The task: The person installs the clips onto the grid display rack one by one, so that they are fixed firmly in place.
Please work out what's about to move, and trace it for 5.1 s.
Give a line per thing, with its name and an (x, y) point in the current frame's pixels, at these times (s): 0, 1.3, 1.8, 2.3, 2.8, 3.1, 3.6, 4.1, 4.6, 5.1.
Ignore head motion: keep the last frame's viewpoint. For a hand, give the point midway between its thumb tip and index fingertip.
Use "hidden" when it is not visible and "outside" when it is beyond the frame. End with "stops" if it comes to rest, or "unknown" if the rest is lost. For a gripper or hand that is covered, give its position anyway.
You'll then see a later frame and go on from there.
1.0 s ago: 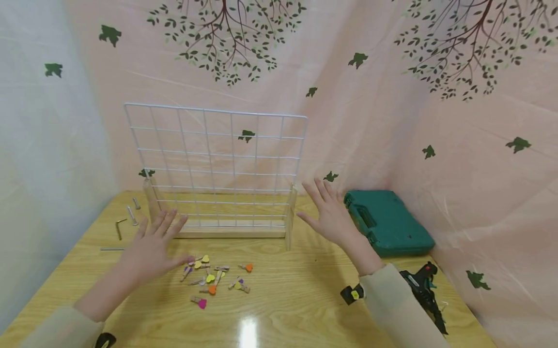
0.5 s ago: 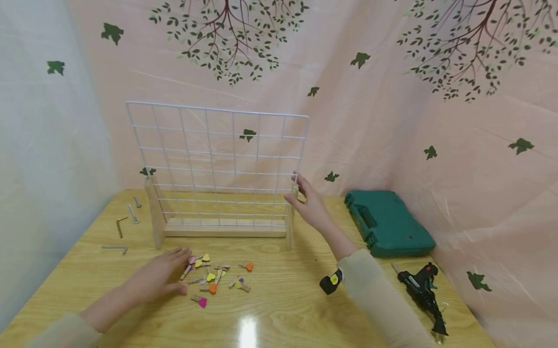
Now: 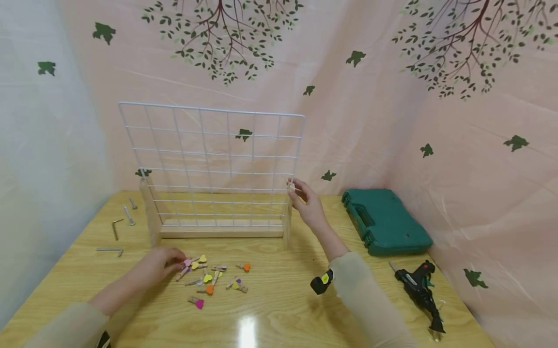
orange heart clip: hidden (134, 184) (138, 174) stops
yellow heart clip: (195, 266) (195, 266) (195, 266) (195, 266) (195, 266) (195, 266) (198, 267) (184, 226) (133, 162) (136, 157)
left hand: (186, 264) (132, 182) (130, 169) (135, 167) (196, 236) (202, 264) (198, 269) (183, 229) (125, 156) (127, 150)

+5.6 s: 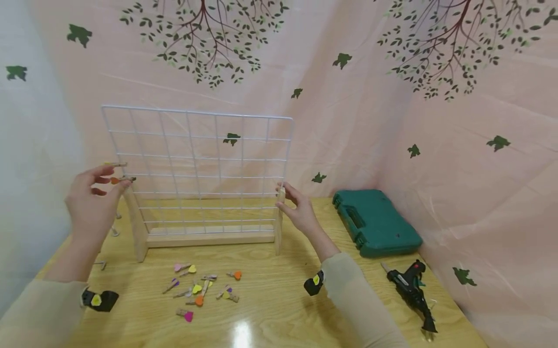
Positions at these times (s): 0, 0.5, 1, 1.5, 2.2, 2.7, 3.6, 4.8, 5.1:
light pink heart clip: (180, 267) (180, 267) (180, 266) (178, 258) (134, 189) (98, 147) (107, 146) stops
left hand: (123, 173) (175, 242) (183, 263) (178, 256) (136, 187) (87, 138) (108, 150) (177, 285) (176, 286)

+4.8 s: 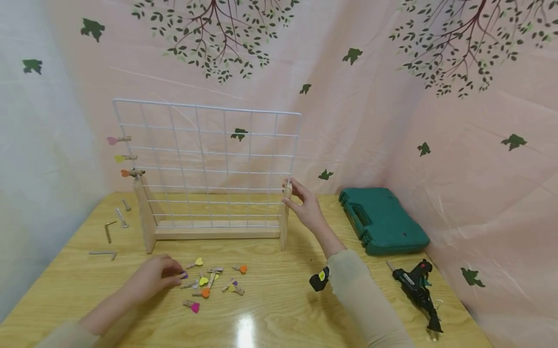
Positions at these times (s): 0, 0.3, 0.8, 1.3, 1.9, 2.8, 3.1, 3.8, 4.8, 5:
purple heart clip: (183, 276) (183, 278) (179, 248) (150, 194) (99, 125) (110, 117) stops
yellow heart clip: (197, 262) (197, 262) (197, 262) (197, 262) (197, 262) (197, 262) (197, 262) (197, 262) (194, 224) (178, 183)
left hand: (184, 277) (184, 278) (184, 243) (152, 194) (92, 122) (102, 114) (152, 152) (206, 253) (197, 220) (180, 179)

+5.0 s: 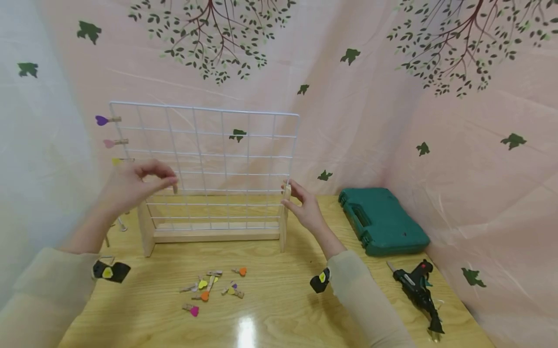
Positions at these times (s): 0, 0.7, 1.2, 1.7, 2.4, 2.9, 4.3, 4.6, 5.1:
yellow heart clip: (175, 186) (121, 94) stops
light blue heart clip: (192, 288) (192, 288) (192, 288) (192, 288) (192, 288) (193, 289) (144, 103) (147, 93) (151, 99)
left hand: (177, 181) (117, 81) (122, 84) (154, 141) (200, 273) (199, 288) (146, 92) (146, 79) (150, 86)

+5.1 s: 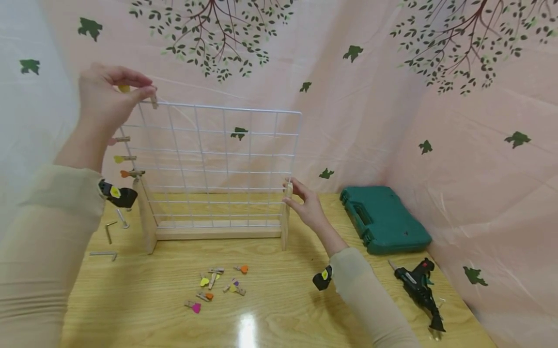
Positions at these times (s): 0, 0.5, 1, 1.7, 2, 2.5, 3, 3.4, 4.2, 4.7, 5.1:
yellow heart clip: (204, 281) (204, 281) (204, 281) (204, 281) (200, 277) (189, 221) (178, 119) (177, 89) (182, 98) stops
left hand: (153, 84) (158, 105) (200, 232) (207, 280) (207, 282) (197, 218) (177, 108) (179, 74) (180, 86) (214, 198) (210, 271)

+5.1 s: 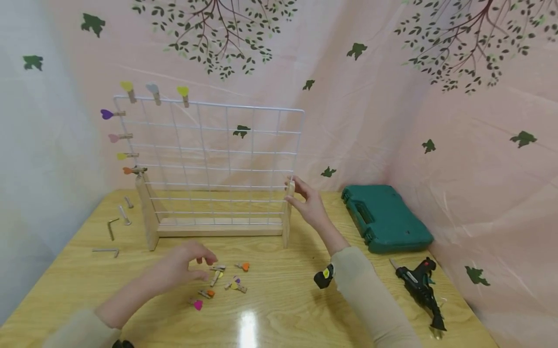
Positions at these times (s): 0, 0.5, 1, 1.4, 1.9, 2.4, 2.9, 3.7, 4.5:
magenta heart clip: (197, 304) (199, 304) (203, 261) (203, 165) (207, 91) (214, 98) stops
left hand: (214, 270) (204, 305) (209, 265) (206, 165) (209, 77) (217, 85) (211, 104) (219, 272) (213, 294)

